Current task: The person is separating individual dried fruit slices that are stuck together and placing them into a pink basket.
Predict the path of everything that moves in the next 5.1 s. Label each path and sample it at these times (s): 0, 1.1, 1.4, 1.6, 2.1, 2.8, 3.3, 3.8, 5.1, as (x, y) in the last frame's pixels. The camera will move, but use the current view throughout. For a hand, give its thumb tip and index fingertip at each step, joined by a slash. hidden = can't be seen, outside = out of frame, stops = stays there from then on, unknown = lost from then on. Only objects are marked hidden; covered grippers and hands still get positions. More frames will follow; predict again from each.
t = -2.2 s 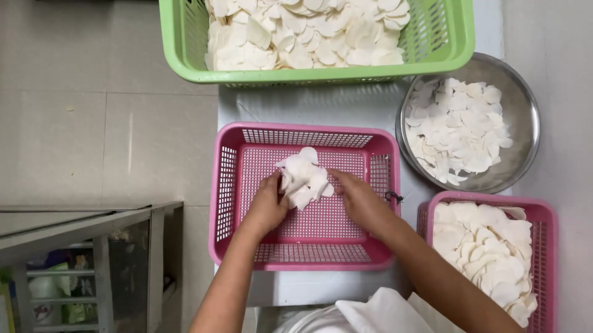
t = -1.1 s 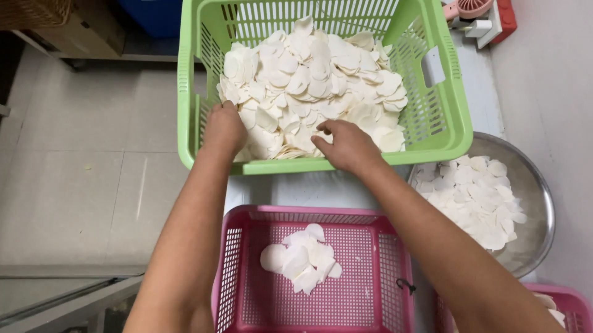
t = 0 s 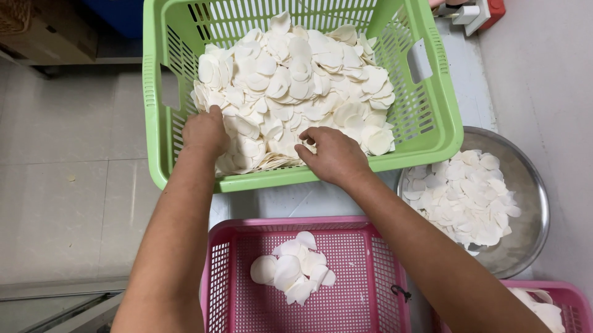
pink plastic basket: (306, 285) (306, 285) (306, 285) (306, 285) (306, 285) (297, 279) outside outside outside
large clump of white slices: (236, 143) (229, 140) (224, 136) (222, 143) (293, 280) (303, 297) outside outside outside
left hand: (220, 132)/(214, 123) (242, 142)/(226, 119) (233, 130)/(212, 107) (237, 141)/(207, 106) (295, 290)/(291, 256) (288, 289)/(283, 272) outside/(287, 318) outside outside
right hand: (300, 146)/(303, 138) (299, 147)/(303, 138) (301, 148)/(304, 139) (304, 142)/(303, 129) (326, 329)/(336, 275) outside outside outside outside

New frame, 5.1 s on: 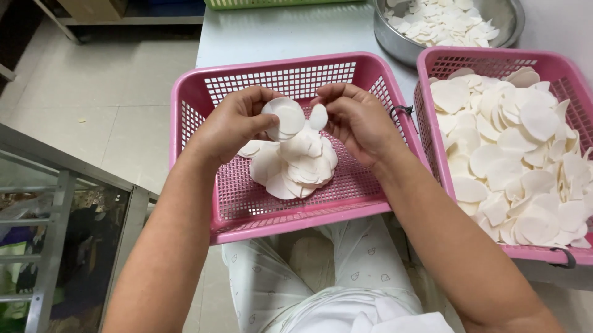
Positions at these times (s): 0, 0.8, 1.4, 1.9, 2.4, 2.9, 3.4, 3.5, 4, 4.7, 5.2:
small stack of round white slices: (284, 117) (287, 115) (306, 105) (304, 106) (319, 93) (494, 95) (496, 137) (497, 145) stops
left hand: (278, 123)/(284, 99) (285, 107)/(281, 98) (291, 99)/(302, 88) (265, 84)/(261, 61) (300, 104)/(309, 85) (311, 161)/(302, 153) (284, 139)/(287, 137) (281, 131)/(281, 130) (282, 132)/(286, 131) (296, 136)/(297, 123) (267, 114)/(275, 103)
right hand: (327, 107)/(319, 90) (298, 116)/(301, 92) (321, 94)/(302, 90) (311, 111)/(305, 85) (320, 94)/(327, 78) (512, 89)/(515, 65) (393, 120)/(388, 94) (333, 139)/(326, 129) (308, 155)/(300, 135) (304, 125)/(298, 107) (313, 134)/(308, 128)

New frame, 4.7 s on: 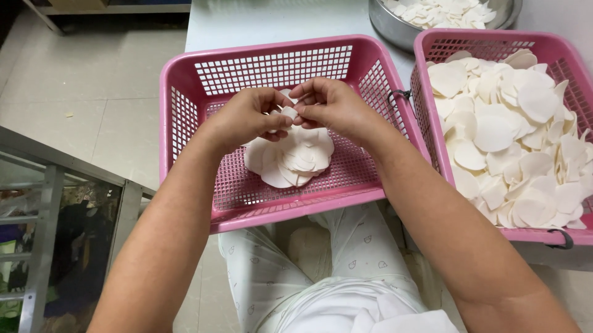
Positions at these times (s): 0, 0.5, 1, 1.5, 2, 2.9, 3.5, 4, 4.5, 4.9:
small bunch of thin white slices: hidden hidden hidden hidden (306, 132) (289, 117) (293, 101) (295, 104) (296, 100) (301, 97)
left hand: (291, 123)/(292, 111) (261, 102)/(269, 90) (288, 117)/(286, 112) (275, 123)/(273, 122) (273, 122)/(274, 120) (288, 131)/(282, 101) (280, 113)/(264, 84) (299, 122)/(285, 96) (268, 108)/(269, 94) (271, 116)/(272, 104)
right hand: (300, 112)/(293, 94) (309, 122)/(303, 116) (302, 107)/(295, 94) (326, 161)/(314, 138) (308, 121)/(306, 113) (306, 107)/(296, 99) (314, 101)/(305, 81) (308, 109)/(295, 85) (320, 102)/(304, 80) (323, 96)/(308, 74)

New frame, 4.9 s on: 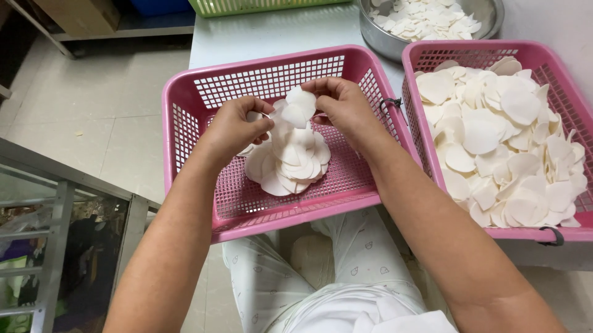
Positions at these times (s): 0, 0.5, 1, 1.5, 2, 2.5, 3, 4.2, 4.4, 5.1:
small bunch of thin white slices: (297, 107) (292, 109) (290, 113) (294, 124) hidden hidden hidden (286, 119) (303, 114) (306, 113)
left hand: (269, 126)/(270, 115) (280, 115)/(282, 106) (291, 121)/(285, 111) (265, 105)/(271, 100) (324, 57)/(326, 58) outside (352, 32)/(352, 25) (282, 121)/(289, 102) (269, 110)/(274, 89) (278, 143)/(280, 125)
right hand: (318, 106)/(303, 86) (306, 110)/(295, 90) (295, 119)/(287, 96) (311, 120)/(298, 100) (299, 143)/(289, 126) (285, 151)/(284, 131) (309, 121)/(291, 116) (292, 121)/(287, 103) (312, 112)/(298, 94) (311, 112)/(299, 91)

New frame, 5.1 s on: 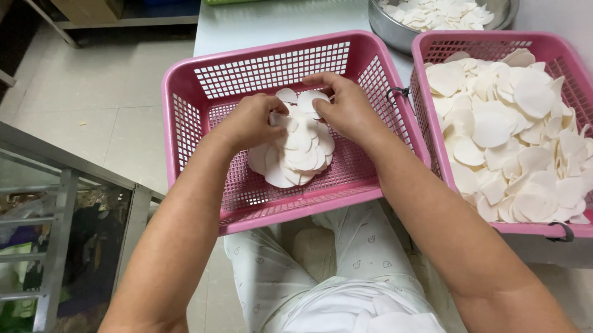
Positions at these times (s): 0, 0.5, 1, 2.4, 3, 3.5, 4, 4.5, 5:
small bunch of thin white slices: (312, 103) (292, 108) (312, 94) (298, 108) (320, 90) (318, 101) (305, 115) (301, 105) (302, 101)
left hand: (283, 133)/(286, 115) (286, 104)/(285, 96) (287, 146)/(286, 126) (296, 118)/(292, 91) (305, 162)/(303, 131) (293, 152)/(286, 137) (288, 101)/(287, 93) (271, 72)/(264, 74) (294, 85)/(289, 75)
right hand: (318, 101)/(306, 79) (295, 107)/(297, 103) (320, 97)/(313, 70) (306, 103)/(302, 101) (322, 91)/(321, 63) (322, 97)/(310, 85) (300, 104)/(297, 105) (307, 93)/(304, 103) (301, 102)/(300, 87)

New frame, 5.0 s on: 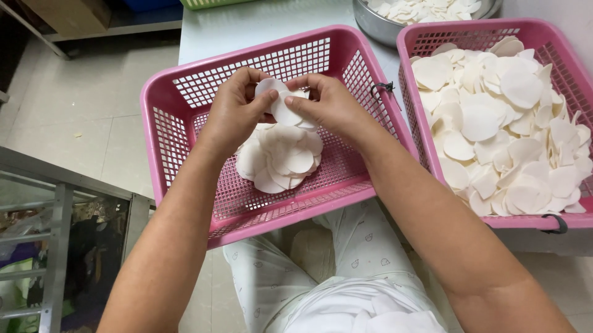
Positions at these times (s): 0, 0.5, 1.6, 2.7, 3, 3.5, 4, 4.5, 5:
pink plastic basket: (276, 139) (276, 139) (276, 139) (276, 139) (276, 139) (282, 139) (291, 182) (313, 239) (305, 229)
small bunch of thin white slices: (287, 105) (304, 84) (443, 80) (494, 176) (494, 176) hidden hidden hidden hidden
left hand: (276, 90)/(272, 80) (292, 143)/(294, 135) (290, 143)/(288, 137) outside (386, 5)/outside (206, 145)/(166, 97) (189, 230)/(157, 191) (219, 298)/(184, 260) (213, 280)/(166, 250)
right hand: (284, 106)/(283, 91) (299, 73)/(302, 70) (447, 75)/(455, 48) (575, 155)/(576, 144) (566, 160)/(568, 148) (499, 170)/(507, 169) (359, 224)/(350, 198) (351, 240)/(344, 204) (324, 205)/(309, 182)

